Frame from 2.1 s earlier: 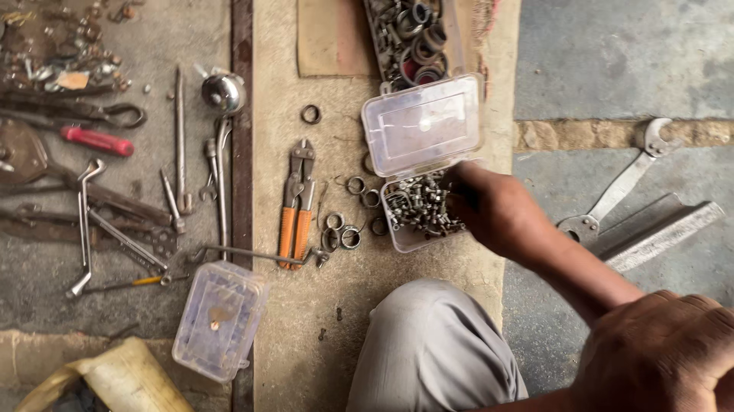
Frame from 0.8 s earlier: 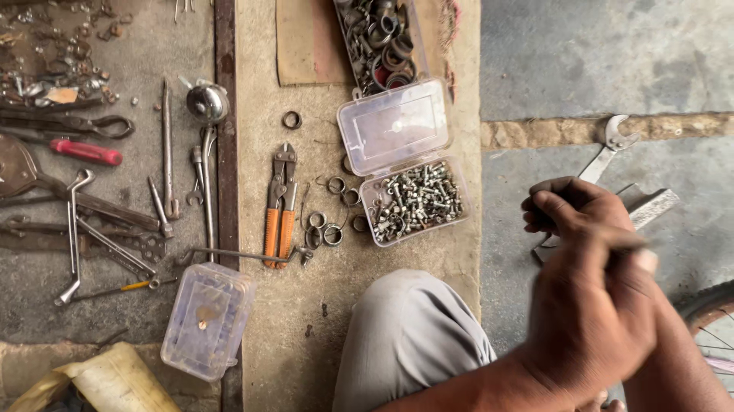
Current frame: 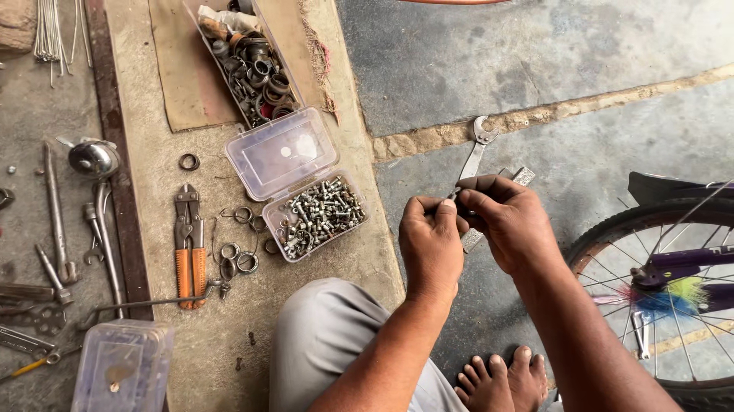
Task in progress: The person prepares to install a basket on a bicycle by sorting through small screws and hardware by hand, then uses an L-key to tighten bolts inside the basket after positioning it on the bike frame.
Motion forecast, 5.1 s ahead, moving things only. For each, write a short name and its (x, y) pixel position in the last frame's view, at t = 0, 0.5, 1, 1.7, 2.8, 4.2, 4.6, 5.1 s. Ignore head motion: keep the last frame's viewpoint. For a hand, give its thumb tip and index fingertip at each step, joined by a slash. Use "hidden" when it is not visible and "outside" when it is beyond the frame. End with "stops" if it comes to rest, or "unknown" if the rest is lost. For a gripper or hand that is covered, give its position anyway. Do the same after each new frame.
metal bolt with washer: (448, 199) (490, 193) (474, 189) (467, 191) (466, 196) (491, 230) stops
small metal nut: (458, 193) hidden hidden hidden (479, 193) (495, 230) (495, 225) hidden
left hand: (451, 196)/(451, 202) (489, 203)/(484, 207) (472, 201)/(468, 205) (465, 203)/(460, 210) (461, 201)/(458, 196) (483, 224)/(497, 219) (482, 227)/(491, 218) (489, 227)/(487, 223)
right hand: (467, 191)/(462, 186) (334, 211)/(320, 197) (304, 211)/(309, 202) (300, 213)/(310, 208) (488, 200)/(484, 187) (506, 234)/(499, 222) (503, 229)/(497, 220) (515, 233)/(506, 220)

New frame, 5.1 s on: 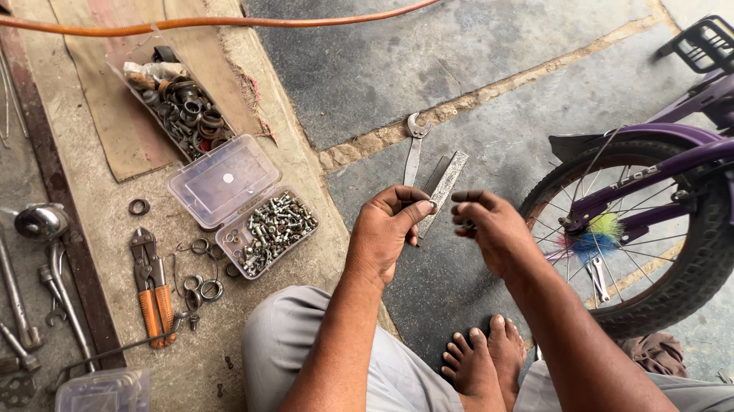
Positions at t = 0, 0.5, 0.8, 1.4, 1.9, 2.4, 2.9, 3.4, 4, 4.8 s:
metal bolt with washer: (432, 207) (441, 212) (448, 211) (591, 278) outside hidden hidden hidden hidden hidden
left hand: (429, 205)/(428, 203) (438, 211)/(434, 211) (450, 214)/(440, 200) (584, 279)/(583, 275) outside outside/(708, 200) (729, 206)/(687, 194) (709, 202)/(674, 193) (713, 198)/(685, 190) (692, 191)/(672, 183)
right hand: (460, 206)/(451, 197) (456, 211)/(446, 175) (466, 219)/(464, 171) (612, 295)/(608, 271) outside outside outside outside outside outside

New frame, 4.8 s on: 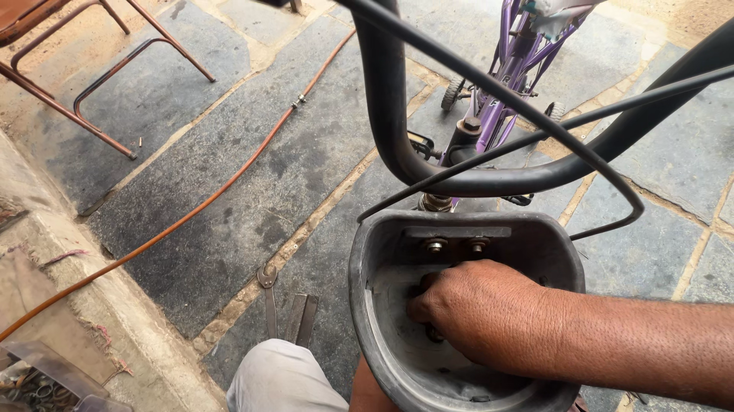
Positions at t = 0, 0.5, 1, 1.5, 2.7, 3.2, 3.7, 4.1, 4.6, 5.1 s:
left hand: (410, 331)/(416, 307) (412, 326)/(418, 305) (412, 322)/(420, 303) (425, 338)/(432, 340) (437, 329)/(459, 338) (435, 330)/(456, 336) (427, 325)/(446, 332) (433, 326)/(452, 329) (435, 334)/(458, 345) (455, 335)/(457, 331)
right hand: (451, 333)/(420, 322) (450, 330)/(431, 324) (447, 329)/(425, 326) (445, 337)/(437, 325) (453, 331)/(432, 314) (454, 333)/(440, 311) (452, 333)/(445, 316) stops

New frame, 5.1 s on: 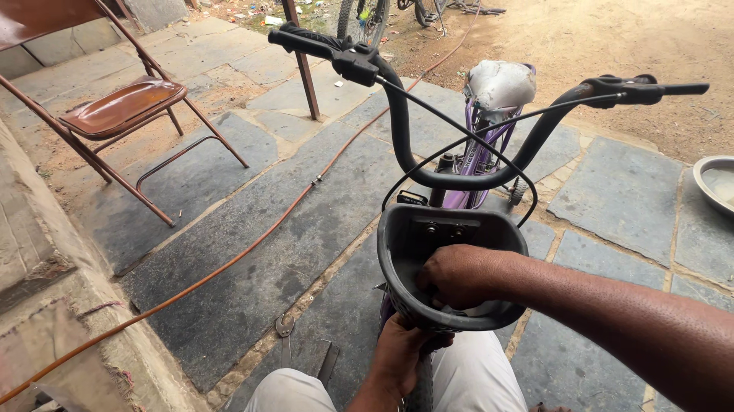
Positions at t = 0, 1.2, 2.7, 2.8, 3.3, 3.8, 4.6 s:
left hand: (439, 316)/(441, 315) (431, 304)/(442, 306) (427, 305)/(432, 300) (426, 308)/(431, 301) (424, 308)/(428, 303) (423, 302)/(434, 310) (438, 315)/(437, 310)

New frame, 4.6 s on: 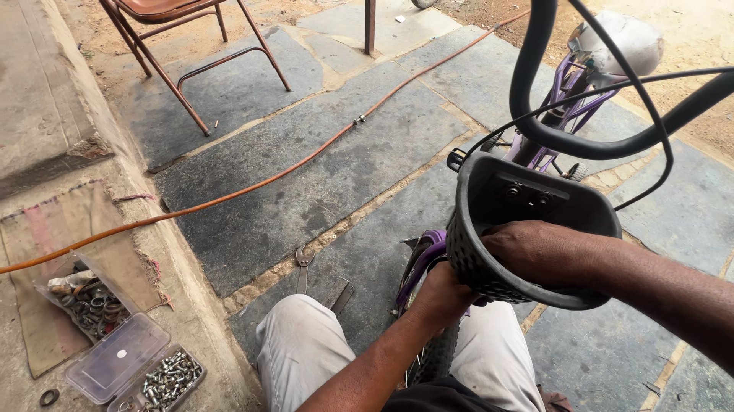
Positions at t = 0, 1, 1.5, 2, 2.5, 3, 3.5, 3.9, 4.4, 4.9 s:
left hand: (492, 281)/(489, 275) (481, 294)/(482, 281) (466, 276)/(470, 270) (464, 275)/(466, 268) (482, 285)/(482, 276) (484, 275)/(485, 266) (482, 282)/(484, 281) (490, 275)/(490, 278) (492, 329)/(497, 316) (415, 407)/(413, 400)
right hand: (492, 267)/(475, 257) (494, 271)/(475, 264) (483, 271)/(486, 266) (481, 271)/(483, 267) (481, 271)/(481, 265) (493, 269)/(484, 264) (497, 274)/(486, 267) (491, 261)/(495, 262) (603, 306)/(594, 313) (496, 337)/(495, 337)

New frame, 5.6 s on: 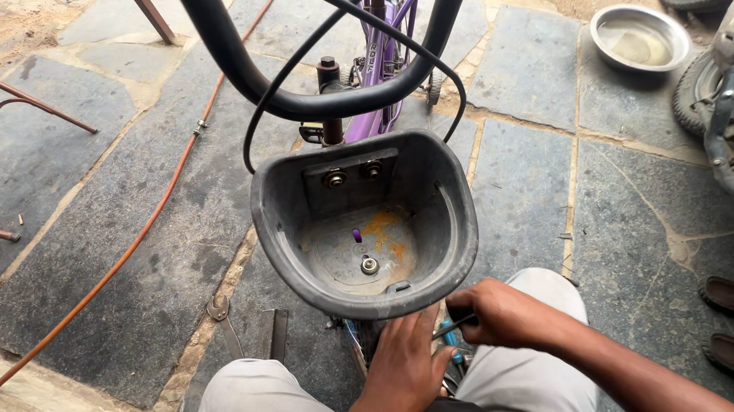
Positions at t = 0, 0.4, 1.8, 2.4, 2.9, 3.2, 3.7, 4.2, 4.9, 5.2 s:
metal L-key: (452, 326) (425, 352) (504, 222) (415, 242) (344, 259) (342, 255) (342, 256) (337, 263) (346, 266) (343, 249)
left hand: (449, 345)/(436, 321) (427, 338)/(449, 359) (356, 309)/(364, 287) (354, 306)/(360, 292) (356, 304)/(364, 290) (354, 304)/(364, 288) (352, 305)/(361, 289) (350, 304)/(360, 288) stops
right hand: (468, 326)/(460, 315) (432, 338)/(433, 343) (517, 196)/(510, 181) (392, 249)/(369, 246) (373, 266)/(372, 257) (371, 259)/(363, 253) (372, 255)/(361, 253) (366, 270)/(357, 265) (374, 258)/(349, 246) (386, 235)/(341, 226)

